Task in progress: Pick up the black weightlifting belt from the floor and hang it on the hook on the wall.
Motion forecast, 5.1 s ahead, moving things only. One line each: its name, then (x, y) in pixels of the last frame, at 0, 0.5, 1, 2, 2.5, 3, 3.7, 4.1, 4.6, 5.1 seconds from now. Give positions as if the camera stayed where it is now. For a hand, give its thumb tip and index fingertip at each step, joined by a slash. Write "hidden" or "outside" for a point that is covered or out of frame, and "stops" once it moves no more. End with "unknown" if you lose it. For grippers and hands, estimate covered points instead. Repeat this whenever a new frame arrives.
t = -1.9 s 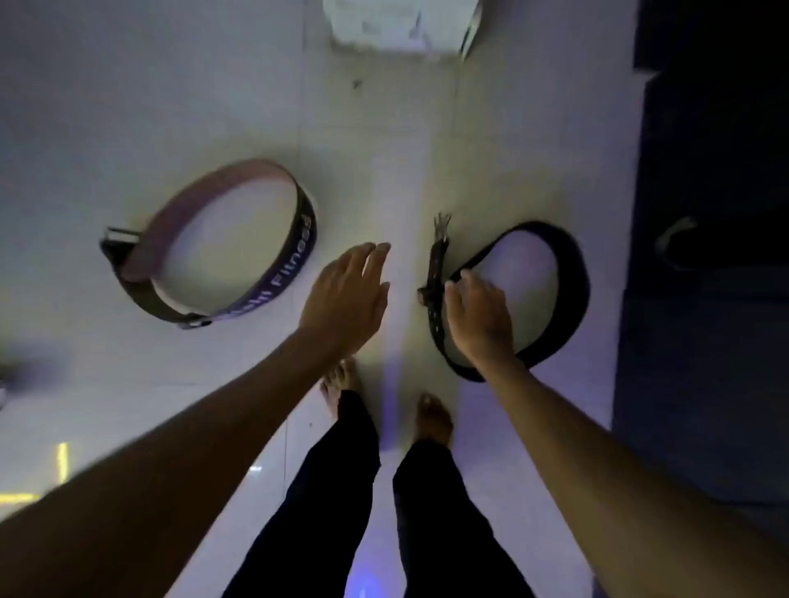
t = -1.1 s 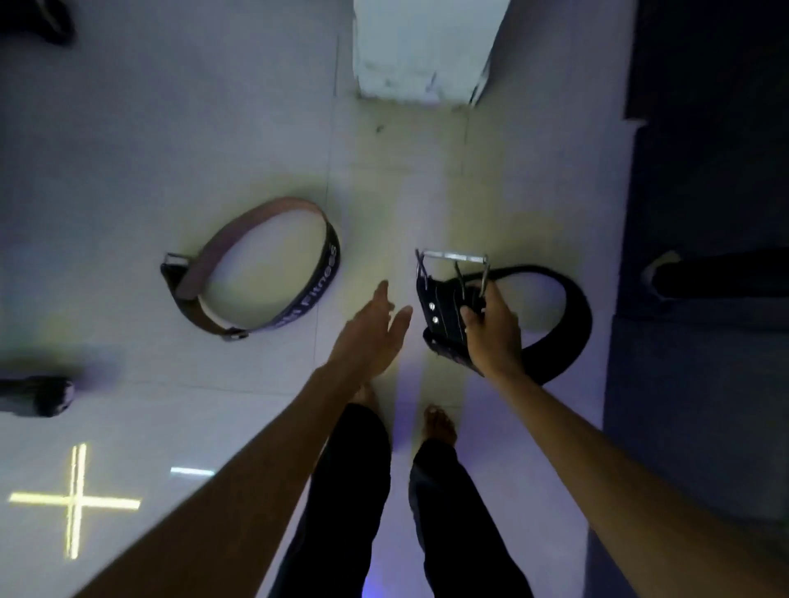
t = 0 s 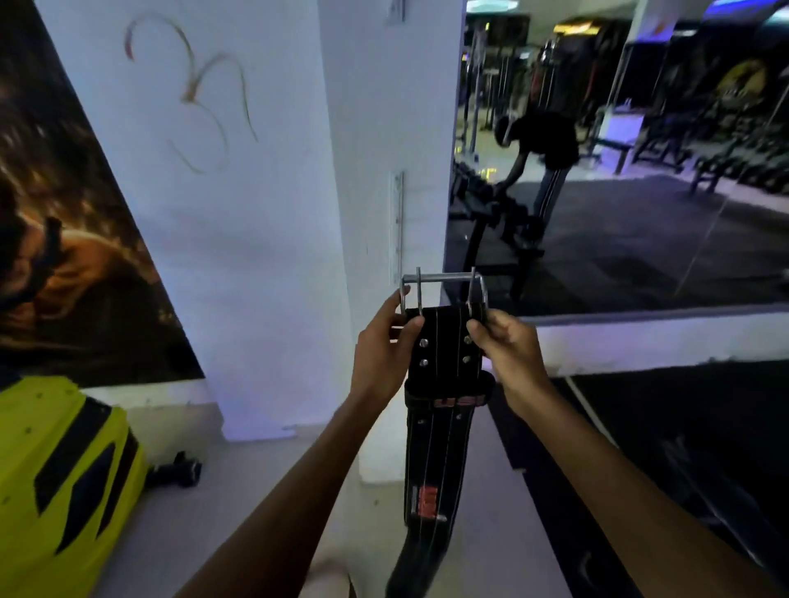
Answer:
black USI weightlifting belt: (435, 450) (431, 309) (445, 199) (458, 225) (452, 218) (457, 228) (458, 245) (455, 264) (460, 269) (472, 262)
left hand: (418, 322)/(408, 290) (408, 114)/(386, 57) outside outside outside outside (440, 262)/(438, 255) (439, 235)/(436, 227) (407, 109)/(421, 115) (446, 18)/outside
right hand: (468, 327)/(463, 320) (466, 104)/(456, 116) outside (489, 126)/(488, 114) (444, 349)/(446, 327) outside outside outside outside (495, 59)/(525, 15)

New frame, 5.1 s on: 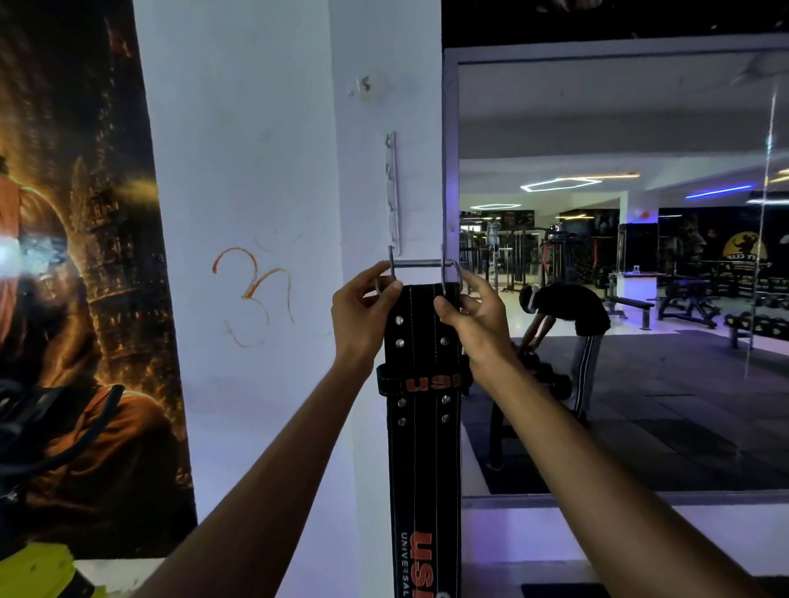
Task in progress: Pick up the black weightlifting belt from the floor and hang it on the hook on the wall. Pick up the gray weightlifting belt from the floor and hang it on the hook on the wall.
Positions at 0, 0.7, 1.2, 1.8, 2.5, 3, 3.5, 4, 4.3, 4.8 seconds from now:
black USI weightlifting belt: (425, 450) (428, 397) (404, 363) (404, 341) (401, 348) (401, 348) (401, 347) (403, 375) stops
left hand: (396, 282)/(391, 266) (400, 274)/(399, 271) (380, 253)/(379, 250) (378, 245)/(375, 240) (380, 249)/(374, 244) (377, 247)/(373, 244) (379, 247)/(375, 241) (360, 306)/(356, 295) (343, 434)/(338, 419) outside
right hand: (434, 300)/(456, 272) (439, 269)/(440, 263) (414, 250)/(414, 244) (408, 239)/(408, 232) (405, 246)/(416, 241) (403, 247)/(413, 240) (406, 250)/(416, 241) (397, 312)/(396, 297) (391, 414)/(389, 394) outside

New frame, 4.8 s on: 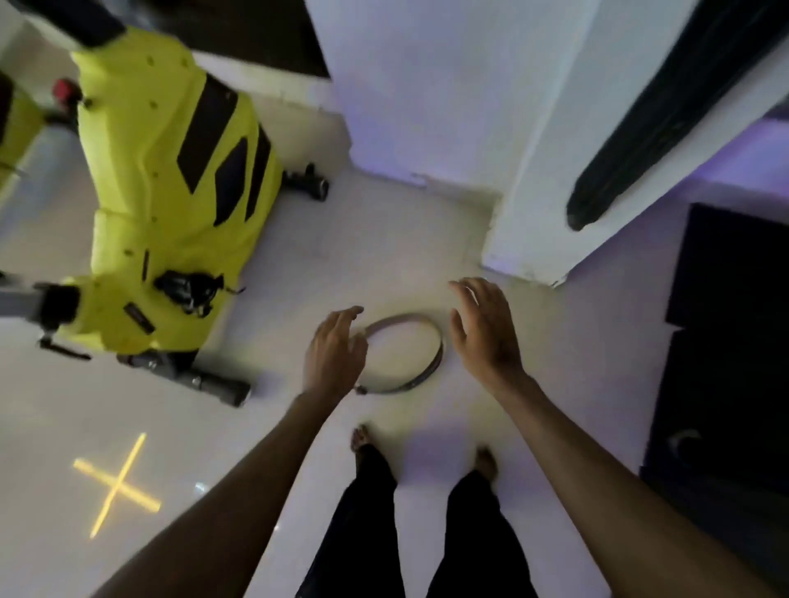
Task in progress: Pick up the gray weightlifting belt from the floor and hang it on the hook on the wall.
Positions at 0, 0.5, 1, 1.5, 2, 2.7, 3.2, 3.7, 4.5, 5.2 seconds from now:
dark gray Rishi Fitness weightlifting belt: (401, 354) (401, 354) (406, 346) (407, 347) (403, 358) (392, 332) (420, 312) (711, 297) hidden hidden
left hand: (360, 335)/(361, 313) (317, 385)/(321, 375) (327, 382)/(329, 376) (318, 379)/(323, 366) (334, 352)/(332, 355) (357, 327)/(352, 307) (401, 98)/(378, 34) unknown
right hand: (459, 313)/(455, 287) (356, 371)/(359, 370) (330, 354)/(338, 358) (331, 364)/(341, 365) (344, 378)/(344, 366) (377, 332)/(390, 304) (482, 162)/(586, 17) unknown

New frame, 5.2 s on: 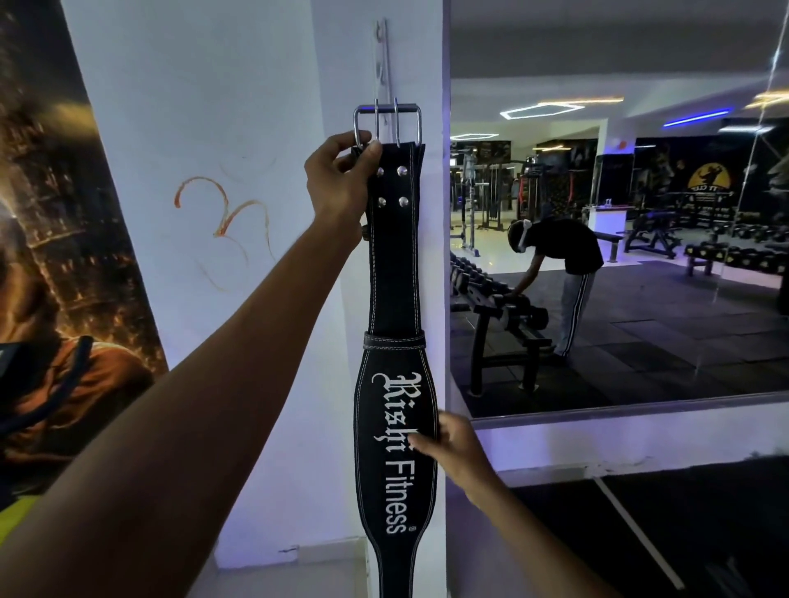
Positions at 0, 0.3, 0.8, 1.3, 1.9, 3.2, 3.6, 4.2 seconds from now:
dark gray Rishi Fitness weightlifting belt: (396, 376) (397, 379) (410, 380) (419, 382) (416, 394) (465, 373) (436, 318) (390, 236)
left hand: (375, 152)/(370, 147) (374, 165)/(370, 161) (385, 187)/(381, 179) (397, 352)/(400, 338) (408, 386)/(411, 370) (443, 210)/(422, 179) (406, 174)/(406, 155) (380, 115)/(382, 97)
right hand: (405, 440)/(410, 428) (438, 359)/(429, 318) (406, 185)/(411, 169) (420, 184)/(427, 166) (418, 195)/(424, 177) (456, 205)/(460, 182) (429, 169)/(428, 155) (397, 107)/(401, 101)

